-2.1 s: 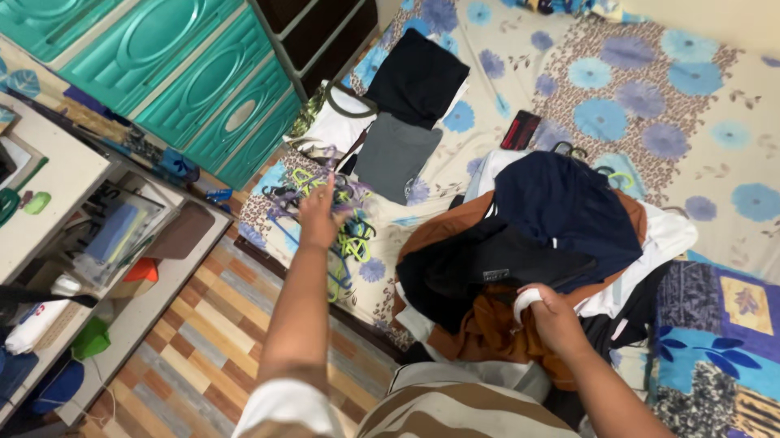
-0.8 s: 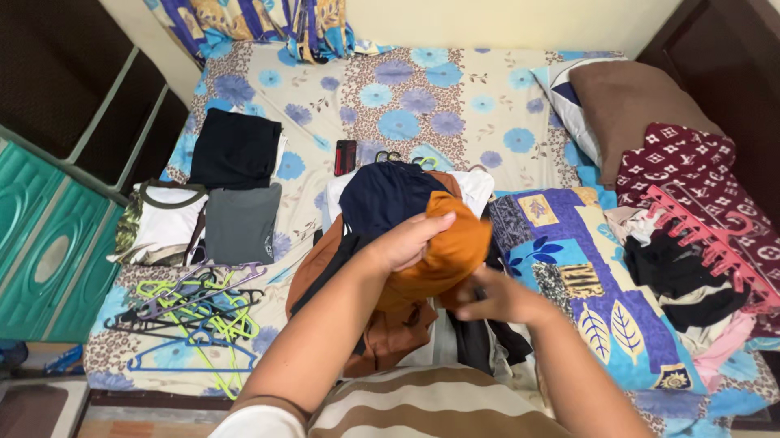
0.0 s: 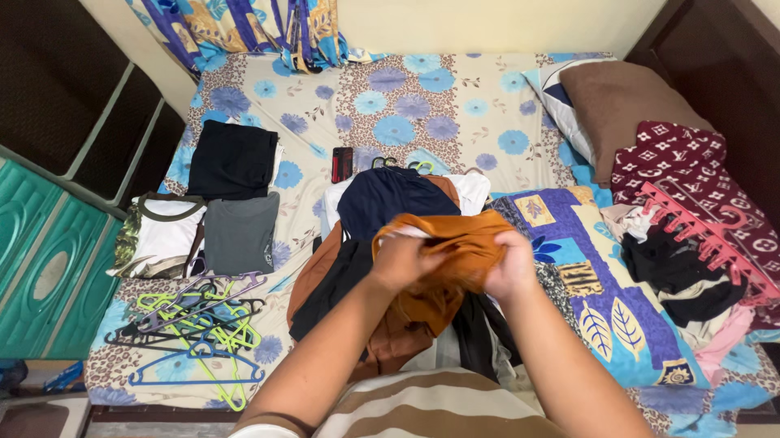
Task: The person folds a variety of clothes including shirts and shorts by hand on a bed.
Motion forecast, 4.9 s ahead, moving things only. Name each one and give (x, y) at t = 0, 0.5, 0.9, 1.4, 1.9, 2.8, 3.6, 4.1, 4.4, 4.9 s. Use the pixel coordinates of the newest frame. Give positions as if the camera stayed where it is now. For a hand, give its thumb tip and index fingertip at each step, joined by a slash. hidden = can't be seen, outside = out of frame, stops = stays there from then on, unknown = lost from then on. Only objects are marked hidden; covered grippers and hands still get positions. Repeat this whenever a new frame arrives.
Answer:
orange shorts: (445, 258) (455, 282) (436, 244) (452, 261) (475, 263) (437, 238) (447, 251) (465, 280) (473, 285) (442, 257)
left hand: (442, 260)/(435, 243) (410, 233)/(431, 226) (403, 206)/(437, 187) (375, 274)/(369, 264) (439, 272)/(415, 239) (342, 198)/(339, 194) (452, 245)/(465, 250) (430, 262)/(417, 219) (450, 279)/(460, 275) (415, 219)/(449, 221)
right hand: (494, 234)/(473, 216) (505, 253)/(509, 231) (463, 268)/(431, 285) (535, 224)/(503, 207) (521, 245)/(461, 219) (547, 210)/(508, 203) (454, 278)/(468, 261) (513, 247)/(487, 245) (513, 232)/(510, 235) (456, 267)/(443, 260)

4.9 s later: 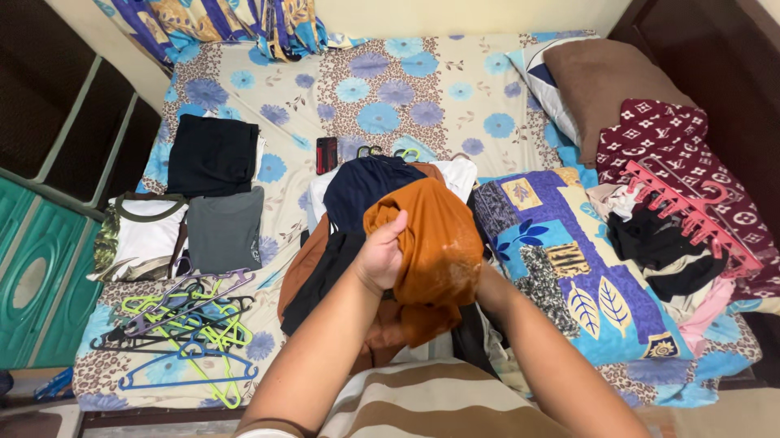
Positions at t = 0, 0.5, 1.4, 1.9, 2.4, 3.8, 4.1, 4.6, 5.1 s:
orange shorts: (433, 249) (424, 260) (433, 258) (476, 274) (411, 260) (410, 254) (390, 245) (413, 246) (433, 228)
left hand: (403, 212)/(438, 212) (402, 219)/(423, 214) (387, 247)/(344, 207) (443, 258)/(455, 264) (394, 214)/(419, 216) (316, 200)/(312, 204) (275, 178)/(264, 172) (302, 221)/(313, 209) (363, 169)/(382, 176)
right hand: (447, 259)/(433, 252) (444, 230)/(426, 213) (541, 229)/(526, 224) (508, 198)/(513, 195) (433, 257)/(425, 258) (522, 237)/(500, 228) (512, 262)/(523, 249) (560, 213)/(579, 208) (508, 170)/(498, 171)

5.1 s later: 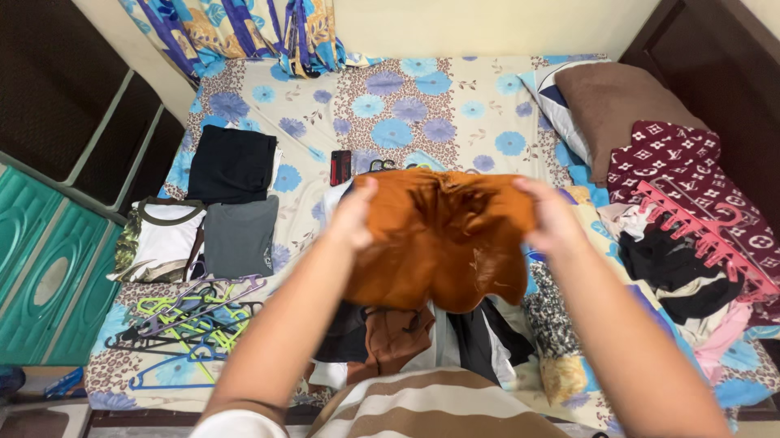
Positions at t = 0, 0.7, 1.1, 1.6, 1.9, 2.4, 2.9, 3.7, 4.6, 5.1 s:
orange shorts: (441, 237) (403, 270) (388, 215) (410, 284) (405, 287) (405, 273) (388, 281) (233, 216) (227, 169) (227, 169)
left hand: (373, 177)/(391, 185) (399, 226)/(416, 218) (358, 152)/(366, 146) (357, 347)/(376, 332) (362, 323)/(370, 307) (373, 287)/(354, 295) (346, 293)/(347, 290) (179, 227)/(198, 223) (221, 260)/(232, 255) (308, 310)/(317, 306)
right hand: (517, 182)/(507, 182) (458, 249)/(468, 235) (431, 189)/(423, 172) (448, 335)/(439, 328) (444, 315)/(434, 306) (421, 286)/(436, 281) (413, 275)/(405, 276) (235, 189)/(232, 190) (268, 264)/(262, 269) (401, 246)/(431, 235)

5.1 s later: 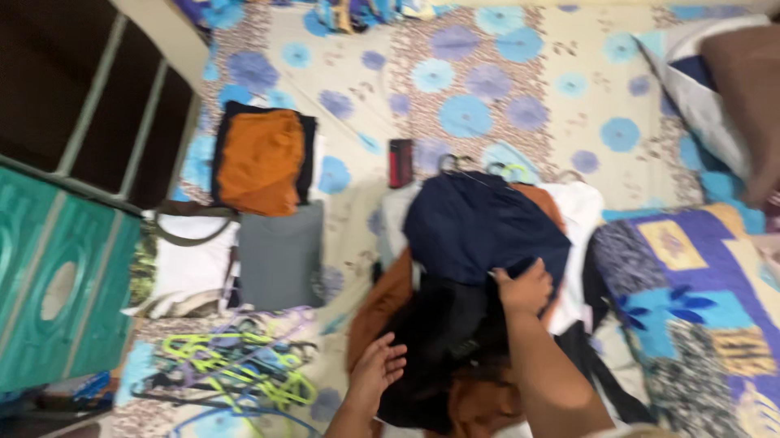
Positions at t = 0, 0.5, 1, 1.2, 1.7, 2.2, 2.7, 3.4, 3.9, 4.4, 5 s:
black garment with leaf print: (439, 341) (451, 347) outside outside outside (456, 418) (441, 376) (440, 378) (531, 402) outside outside
black plastic hanger: hidden hidden (579, 392) (618, 370) (513, 394) (553, 348) (301, 410) (283, 348) stops
left hand: (384, 348)/(391, 338) (486, 380)/(462, 362) (553, 338)/(555, 381) (590, 394)/(561, 341) (406, 348)/(410, 323) (380, 373)/(406, 354) (404, 374)/(409, 360) (394, 365)/(396, 351) (447, 321)/(439, 313) (527, 352)/(511, 291) (538, 354)/(531, 332)
right hand: (498, 270)/(539, 260) (519, 329)/(534, 330) outside/(637, 399) (625, 364)/(624, 356) (589, 429)/(599, 417) (581, 382)/(565, 372) (339, 379)/(349, 380) (453, 386)/(449, 369) (652, 346)/(643, 345) outside outside

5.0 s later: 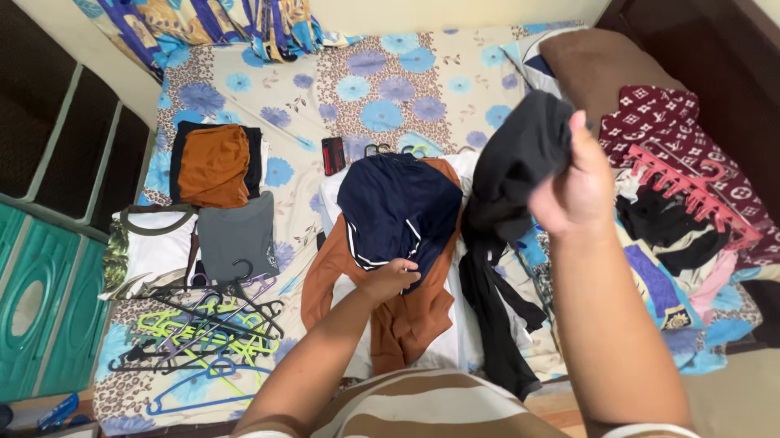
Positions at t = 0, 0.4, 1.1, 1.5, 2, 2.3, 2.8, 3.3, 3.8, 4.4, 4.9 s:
black garment with leaf print: (518, 170) (560, 199) (436, 275) (433, 295) (414, 287) (417, 291) (430, 278) (433, 269) (437, 275) (424, 278) (418, 280)
left hand: (418, 276)/(417, 267) (411, 247)/(372, 221) (433, 281)/(437, 259) (407, 264)/(412, 270) (390, 258)/(400, 258) (401, 276)/(391, 265) (393, 280)/(388, 270) (393, 271)/(387, 251) (418, 291)/(414, 264) (404, 271)/(388, 257) (421, 287)/(428, 279)
right hand: (583, 118)/(540, 111) outside/(746, 94) (438, 276)/(432, 257) (422, 265)/(418, 277) (413, 274)/(417, 267) (427, 243)/(423, 236) (457, 225)/(445, 214) (462, 231)/(450, 219) (453, 227)/(443, 220) (446, 251)/(434, 236) (437, 239)/(441, 211)

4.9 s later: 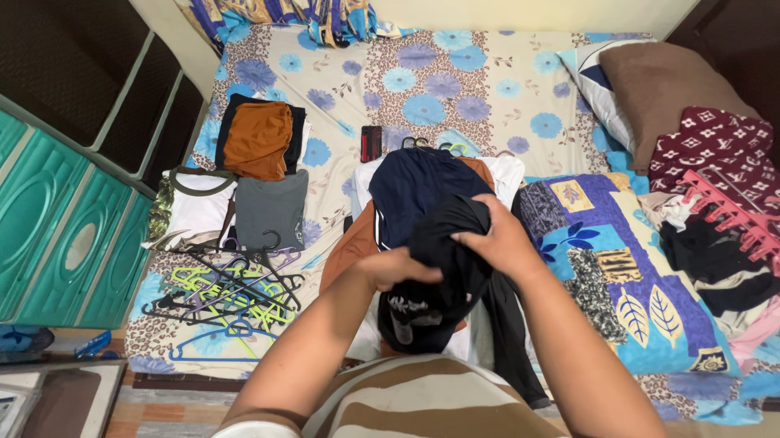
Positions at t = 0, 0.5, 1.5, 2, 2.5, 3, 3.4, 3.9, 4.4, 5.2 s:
black garment with leaf print: (439, 270) (432, 290) (428, 273) (421, 266) (392, 251) (462, 241) (458, 232) (455, 251) (431, 251) (409, 236)
left hand: (441, 277)/(449, 271) (452, 283)/(461, 279) (393, 231)/(412, 217) (408, 236)/(423, 241) (352, 201)/(360, 208) (432, 264)/(441, 273) (459, 257)/(466, 264) (453, 249)/(458, 263) (372, 206)/(369, 219) (290, 158)/(256, 131)
right hand: (463, 232)/(470, 205) (429, 255)/(415, 249) (491, 201)/(486, 204) (418, 290)/(409, 298) (441, 249)/(423, 251) (527, 173)/(477, 161) (532, 179)/(475, 170) (550, 194)/(510, 179) (509, 199)/(503, 215) (463, 229)/(461, 191)

